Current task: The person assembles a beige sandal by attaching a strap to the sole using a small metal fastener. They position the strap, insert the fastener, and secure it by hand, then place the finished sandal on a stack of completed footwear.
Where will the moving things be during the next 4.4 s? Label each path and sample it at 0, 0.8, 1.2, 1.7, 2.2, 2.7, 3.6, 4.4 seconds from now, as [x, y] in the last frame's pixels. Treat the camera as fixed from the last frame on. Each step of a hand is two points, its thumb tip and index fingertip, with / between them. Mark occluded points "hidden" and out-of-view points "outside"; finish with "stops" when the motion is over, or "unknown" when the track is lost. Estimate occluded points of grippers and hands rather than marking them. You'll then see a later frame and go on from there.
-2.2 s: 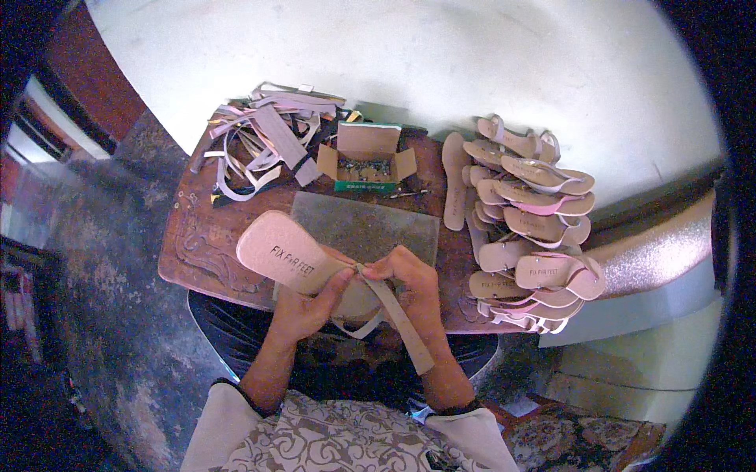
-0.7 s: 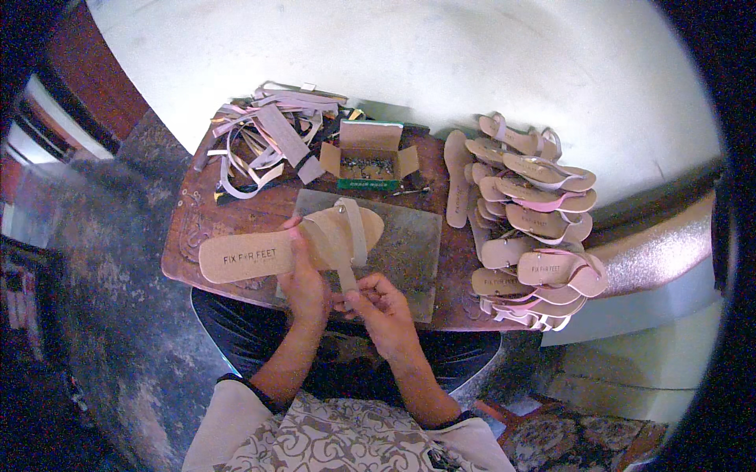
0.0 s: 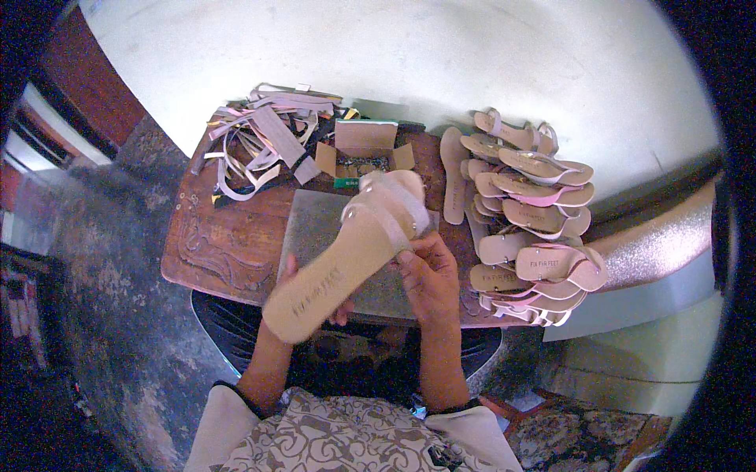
beige sandal: [348, 257] [338, 246] [345, 254] [352, 266] [345, 282] [345, 281] [348, 254] [341, 247]
left hand: [285, 261]/[338, 268] [339, 268]/[343, 265] [345, 277]/[346, 272] [363, 296]/[365, 287] [326, 276]/[322, 252] [334, 269]/[331, 251] [342, 249]/[341, 233] [332, 242]/[328, 227]
right hand: [402, 256]/[409, 248] [383, 270]/[397, 251] [381, 261]/[394, 231] [379, 256]/[389, 237] [367, 265]/[374, 249] [365, 264]/[369, 252] [366, 241]/[372, 234] [381, 169]/[385, 162]

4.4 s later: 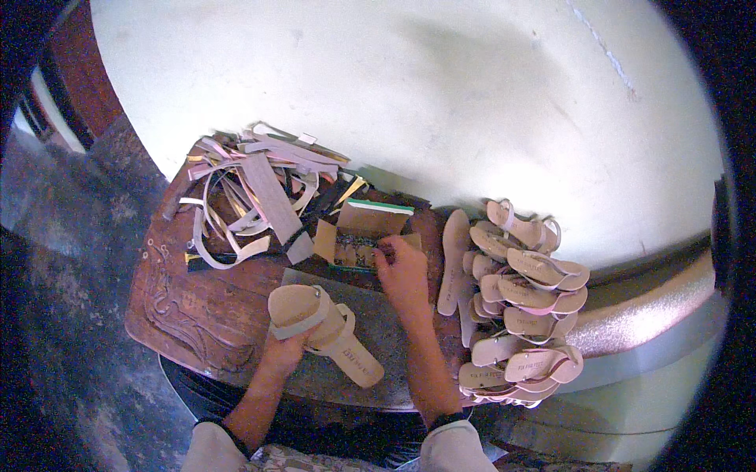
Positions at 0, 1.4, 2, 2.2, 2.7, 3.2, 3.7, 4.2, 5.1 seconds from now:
beige sandal: [325, 330] [322, 332] [338, 362] stops
small metal fastener: hidden [383, 312] [375, 354] [374, 359] [374, 361] hidden hidden hidden hidden
left hand: [316, 324]/[312, 305] [311, 323]/[304, 301] [340, 355]/[333, 329] [342, 360]/[334, 333] [340, 360]/[336, 338] [345, 363]/[345, 341] [346, 363]/[342, 338] [354, 365]/[342, 334] [351, 365]/[334, 332]
right hand: [379, 253]/[384, 244] [382, 322]/[389, 310] [375, 369]/[379, 359] [375, 371]/[380, 360] [376, 371]/[381, 362] [374, 370]/[379, 360] [375, 363]/[380, 356] [375, 361]/[383, 353] [380, 361]/[385, 346]

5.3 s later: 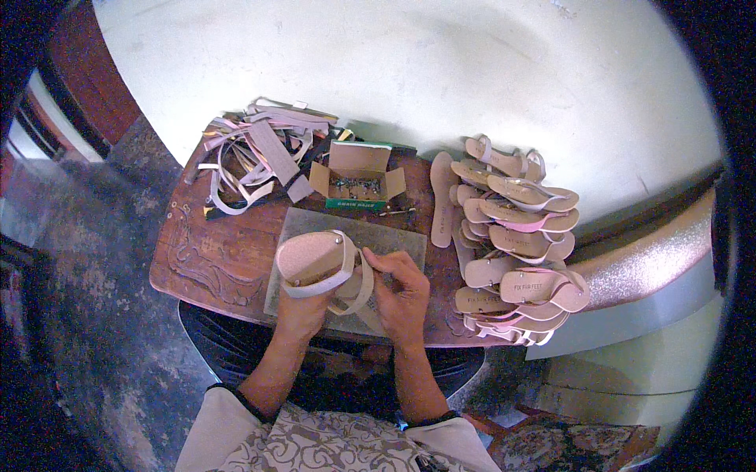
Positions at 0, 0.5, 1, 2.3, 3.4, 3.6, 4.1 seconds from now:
beige sandal: [331, 278] [328, 277] [326, 274] [328, 281] [318, 258] [322, 259] [326, 260]
small metal fastener: hidden hidden hidden [344, 260] [330, 241] [333, 242] [325, 243]
right hand: [367, 269]/[366, 252] [362, 267]/[362, 254] [358, 266]/[361, 253] [349, 277]/[357, 258] [348, 298]/[351, 261] [353, 295]/[354, 260] [354, 271]/[349, 248]

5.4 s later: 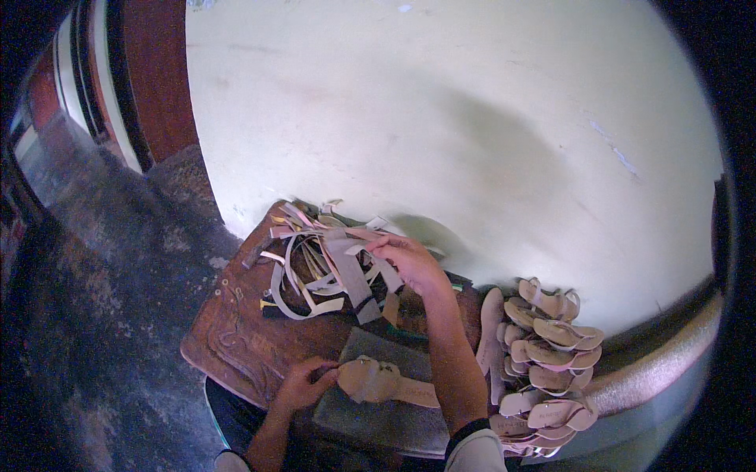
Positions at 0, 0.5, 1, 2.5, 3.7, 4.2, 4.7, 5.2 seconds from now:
beige sandal: [392, 385] [385, 383] [372, 394] [346, 387] [347, 392] [347, 384] [308, 356] [305, 350]
narrow beige strap: [369, 235] [440, 340] [448, 366] [427, 373] [428, 378] [422, 372] [377, 319] [371, 315]
left hand: [336, 373]/[335, 366] [337, 370]/[335, 372] [305, 367]/[304, 377] [377, 413]/[375, 398] [376, 415]/[376, 407] [377, 408]/[374, 400] [343, 376]/[340, 368] [339, 365]/[338, 359]
right hand: [375, 253]/[368, 246] [457, 338]/[456, 331] [450, 365]/[446, 357] [412, 407]/[409, 399] [398, 410]/[407, 395] [396, 405]/[406, 389] [432, 365]/[431, 358] [422, 314]/[422, 307]

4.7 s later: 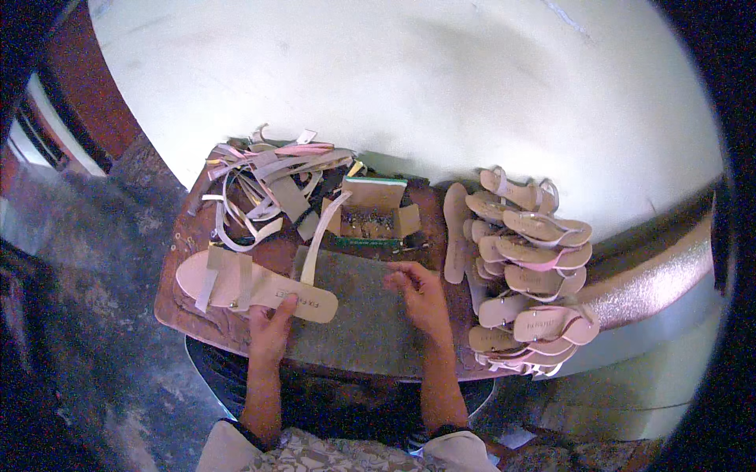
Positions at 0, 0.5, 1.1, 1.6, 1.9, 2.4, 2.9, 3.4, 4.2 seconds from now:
beige sandal: [256, 287] [254, 281] [267, 279] [262, 280] [264, 281] [280, 281] [264, 284] [218, 291] [254, 300]
narrow beige strap: [319, 234] [315, 231] [333, 231] [327, 230] [330, 231] [350, 234] [319, 226] [265, 223] [326, 239]
small metal fastener: hidden hidden hidden hidden hidden [376, 257] [372, 291] [368, 296] [360, 306]
left hand: [294, 301]/[292, 294] [290, 291]/[290, 285] [303, 290]/[300, 285] [301, 291]/[301, 286] [300, 293]/[300, 287] [318, 296]/[315, 292] [301, 295]/[299, 287] [256, 296]/[251, 287] [297, 312]/[295, 302]
right hand: [392, 276]/[391, 268] [375, 222]/[375, 214] [368, 236]/[374, 231] [373, 239]/[373, 235] [374, 232]/[375, 228] [383, 259]/[383, 254] [377, 296]/[378, 289] [316, 320]/[317, 306] [367, 316]/[364, 306]

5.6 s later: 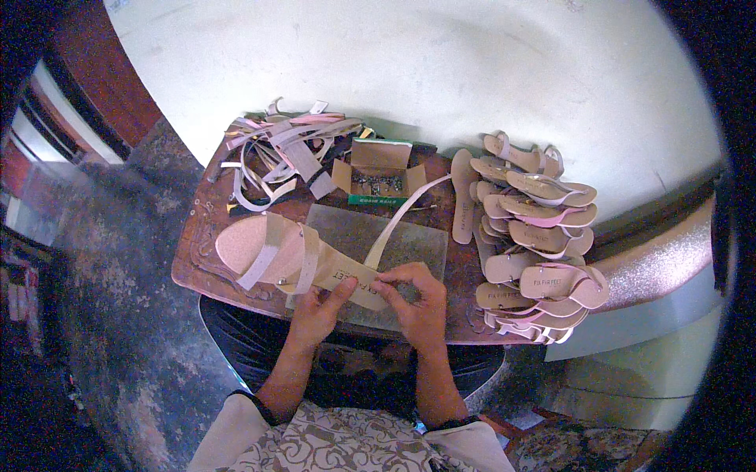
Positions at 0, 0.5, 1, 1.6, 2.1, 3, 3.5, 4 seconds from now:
narrow beige strap: [399, 212] [402, 215] [401, 215] [411, 218] [408, 216] [413, 314] [421, 311] [413, 241]

